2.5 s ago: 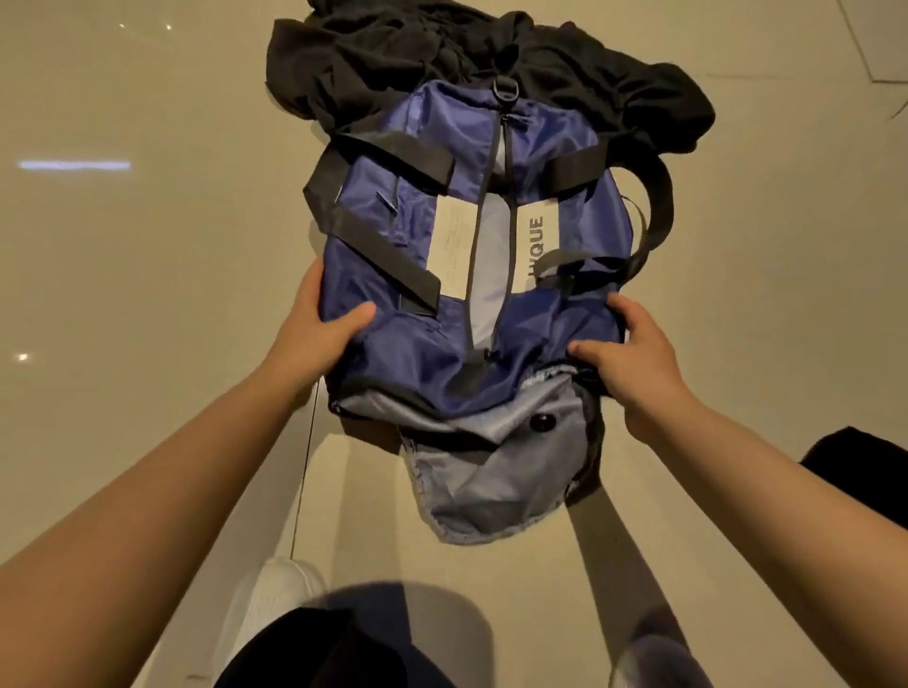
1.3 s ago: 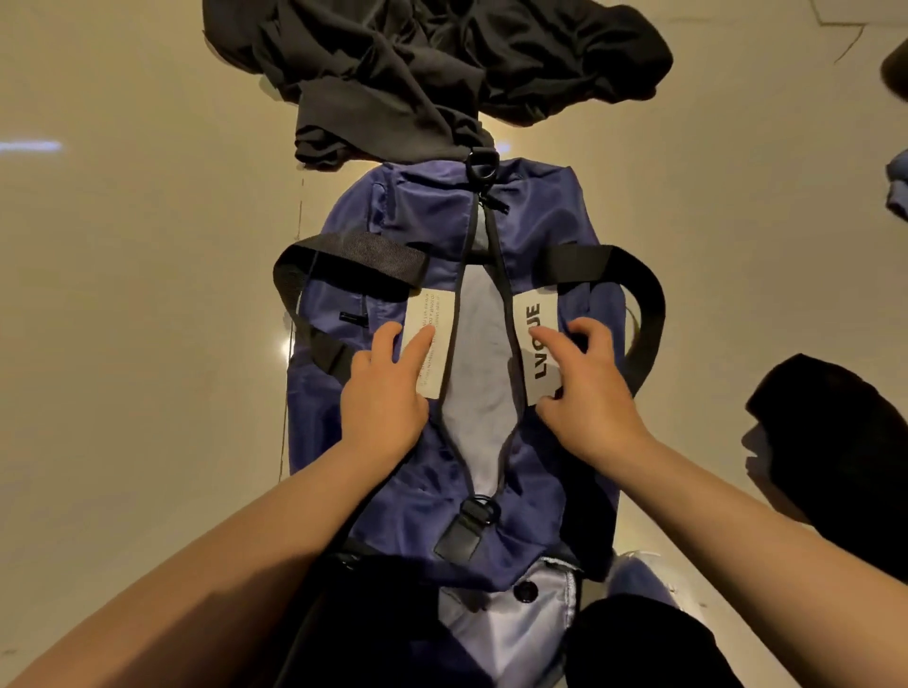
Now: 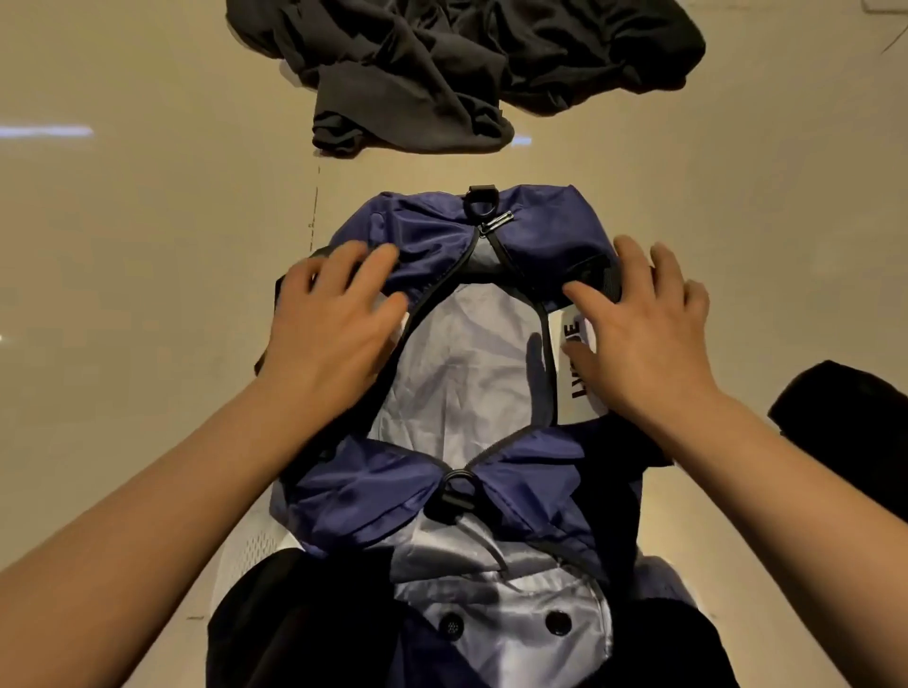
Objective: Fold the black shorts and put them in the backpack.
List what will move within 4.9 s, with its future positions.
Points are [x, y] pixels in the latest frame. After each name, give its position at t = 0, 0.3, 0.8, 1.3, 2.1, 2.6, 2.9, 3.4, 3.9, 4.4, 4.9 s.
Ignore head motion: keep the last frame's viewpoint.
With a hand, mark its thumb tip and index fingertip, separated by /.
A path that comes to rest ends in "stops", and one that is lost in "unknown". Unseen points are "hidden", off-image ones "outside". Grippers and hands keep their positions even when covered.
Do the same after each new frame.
blue backpack: [465, 397] [462, 392] [538, 478] [462, 428] [482, 406] [482, 406] [482, 406] [482, 406] [482, 406] [482, 406] [475, 441]
folded black shorts: [848, 430] [848, 430] [848, 430] [848, 430] outside outside outside [897, 462] outside outside [523, 381]
left hand: [372, 346]/[369, 315] [387, 308]/[411, 250] [452, 413]/[484, 333] [350, 288]/[400, 230] [671, 473]/[664, 444] [755, 506]/[758, 466] [713, 490]/[780, 438] [676, 509]/[754, 484] [708, 544]/[782, 496] [585, 458]/[602, 428] [355, 375]/[356, 287]
right hand: [577, 347]/[581, 297] [562, 345]/[555, 265] [665, 380]/[645, 266] [593, 312]/[578, 267] [859, 447]/outside [788, 445]/[785, 413] [809, 446]/[838, 418] [776, 463]/[840, 425] [789, 442]/[803, 406] [807, 350]/[862, 267] [511, 366]/[520, 307]

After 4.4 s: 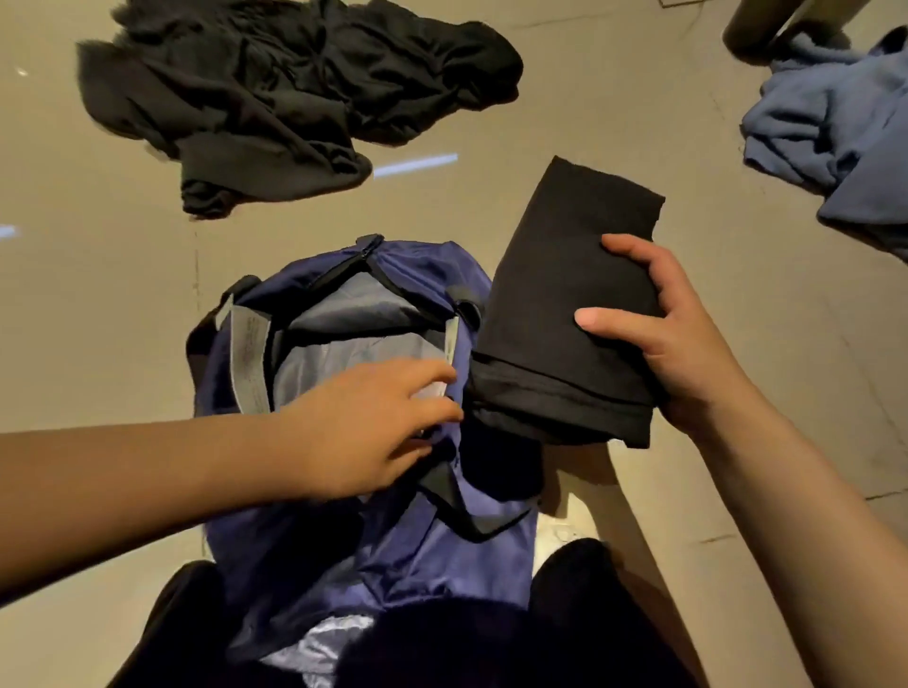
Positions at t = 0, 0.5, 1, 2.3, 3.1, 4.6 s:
blue backpack: [362, 447] [382, 453] [354, 457] [343, 458] [350, 451] [381, 432]
folded black shorts: [570, 305] [358, 389] [248, 426] [303, 422] [262, 422] [348, 390]
left hand: [430, 445]/[451, 416] [237, 417]/[228, 336] [178, 449]/[144, 325] [165, 470]/[151, 357] [166, 395]/[139, 318] [368, 336]/[387, 319]
right hand: [571, 315]/[600, 239] [380, 379]/[381, 324] [264, 421]/[288, 348] [276, 385]/[286, 342] [302, 385]/[290, 366] [448, 272]/[428, 257]

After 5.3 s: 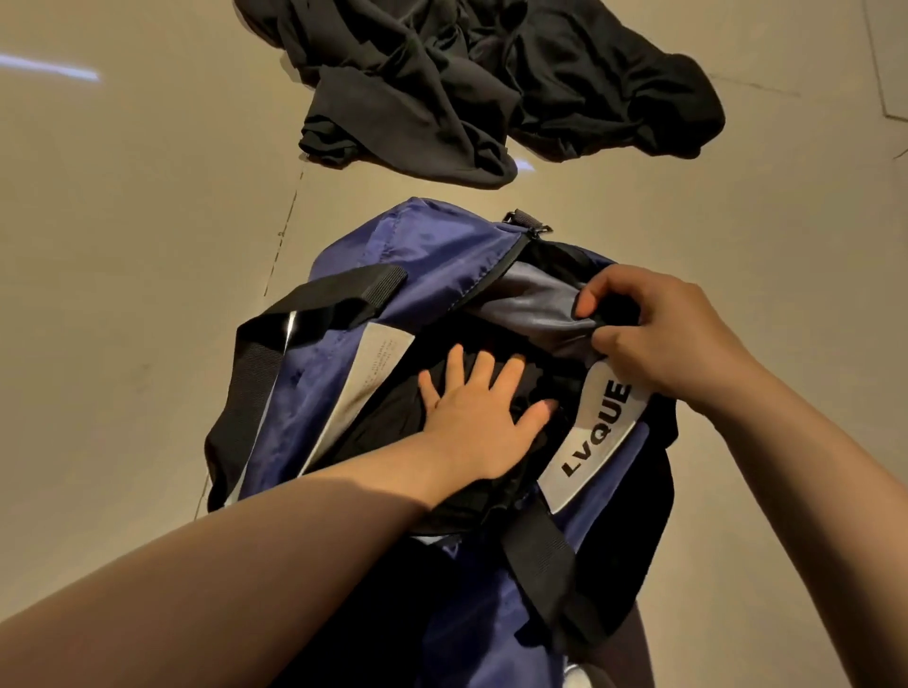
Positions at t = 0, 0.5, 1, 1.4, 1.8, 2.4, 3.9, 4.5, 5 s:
blue backpack: [447, 454] [441, 456] [448, 462] [438, 477] [419, 464] [406, 467] [497, 546] [419, 535] [423, 490]
folded black shorts: [447, 433] [434, 413] [448, 423] [440, 433] [414, 414] [418, 430] [467, 438] [455, 440] [455, 440]
left hand: [546, 400]/[516, 352] [528, 438]/[546, 383] [544, 410]/[543, 360] [345, 380]/[377, 304] [303, 331]/[345, 248] [274, 365]/[348, 240] [507, 507]/[545, 449] [374, 448]/[412, 399] [430, 317]/[471, 235]
right hand: [596, 332]/[576, 313] [574, 321]/[550, 298] [582, 342]/[553, 307] [548, 394]/[545, 346] [381, 373]/[403, 318] [379, 361]/[418, 355] [754, 584]/[728, 469] [558, 580]/[578, 477] [544, 416]/[553, 339]

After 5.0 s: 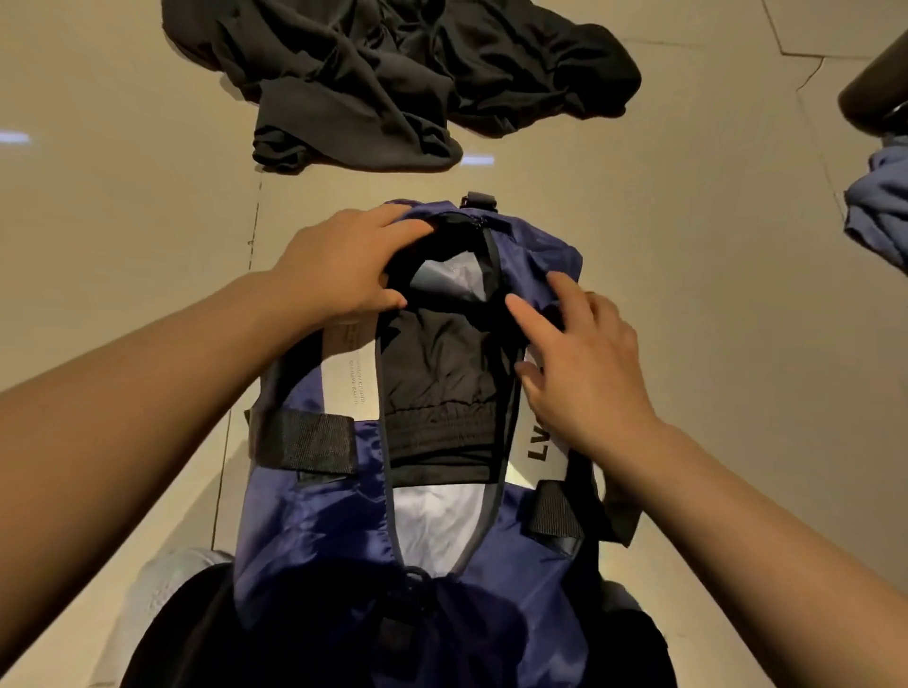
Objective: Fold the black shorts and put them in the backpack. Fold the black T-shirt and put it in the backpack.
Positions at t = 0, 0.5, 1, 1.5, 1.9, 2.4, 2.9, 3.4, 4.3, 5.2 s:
blue backpack: [426, 447] [451, 455] [455, 459] [456, 447] [444, 457] [436, 457] [435, 442] [433, 458] [336, 347] outside
folded black shorts: [443, 390] [443, 390] [464, 376] [455, 378] [410, 383] [409, 389] [427, 403] hidden hidden hidden
left hand: [405, 291]/[429, 209] [459, 307]/[478, 228] [475, 248]/[473, 246] [447, 251]/[460, 215] [379, 294]/[391, 247] [326, 420]/[264, 315] [262, 396]/[245, 376] [367, 513]/[367, 471] [306, 445]/[275, 350] outside
right hand: [523, 359]/[518, 288] [545, 323]/[538, 265] [417, 342]/[435, 298] [405, 358]/[412, 301] [381, 381]/[380, 323] [394, 451]/[394, 379] [582, 440]/[582, 346] [506, 501]/[521, 426] [367, 450]/[347, 336] outside

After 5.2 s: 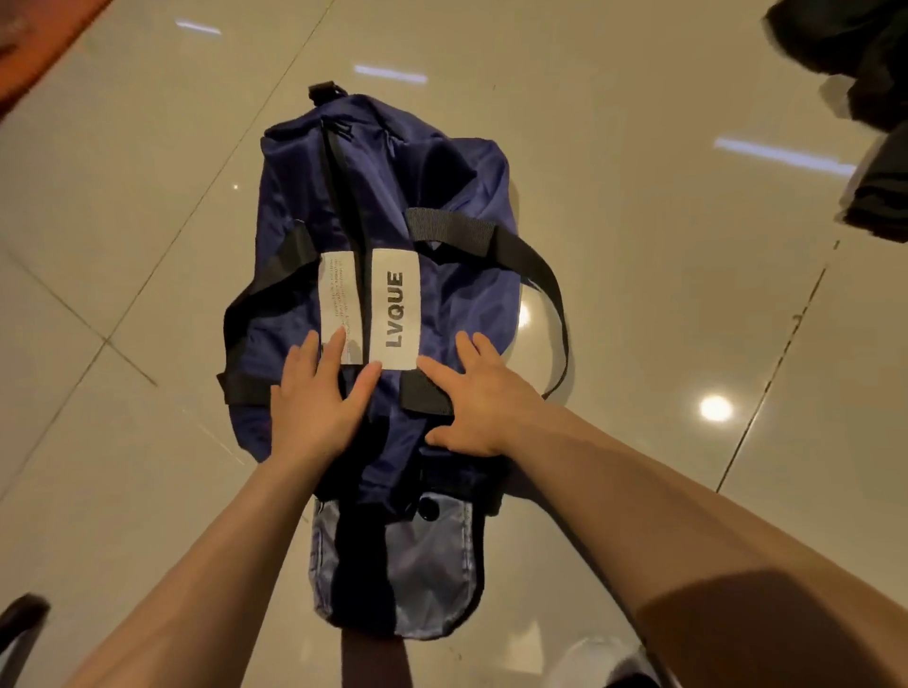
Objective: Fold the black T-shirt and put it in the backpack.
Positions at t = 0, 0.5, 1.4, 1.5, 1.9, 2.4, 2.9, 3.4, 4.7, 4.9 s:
blue backpack: [380, 312] [398, 319] stops
black T-shirt: [865, 106] [865, 106] outside outside outside outside outside outside hidden hidden
left hand: [378, 360]/[342, 329] [761, 371]/[749, 269] [858, 436]/[829, 288] [855, 434]/[821, 288] outside outside outside unknown
right hand: [425, 429]/[417, 346] [840, 308]/[830, 270] outside outside outside outside outside unknown

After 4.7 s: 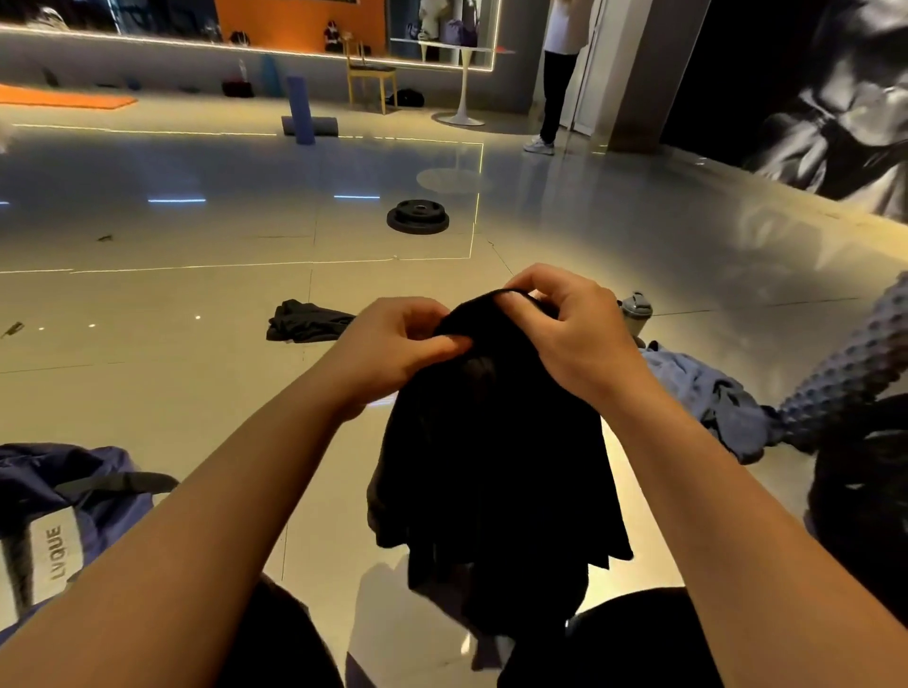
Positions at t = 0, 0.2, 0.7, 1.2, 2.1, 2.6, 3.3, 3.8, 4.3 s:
black T-shirt: [494, 461] [455, 448] [365, 430] [370, 456] [420, 474] [475, 478] [420, 467] [399, 508] [393, 485]
left hand: [464, 336]/[473, 333] [411, 309]/[418, 291] [332, 313]/[339, 301] [355, 292]/[360, 279] [453, 324]/[446, 314] [345, 412]/[351, 397] [299, 352]/[306, 362] [251, 397]/[276, 386] [337, 348]/[365, 325]
right hand: [496, 286]/[490, 291] [476, 365]/[485, 352] [511, 347]/[515, 355] [472, 432]/[473, 446] [444, 369]/[439, 356] [568, 367]/[556, 362] [541, 399]/[529, 405] [517, 424]/[514, 425] [486, 408]/[470, 399]

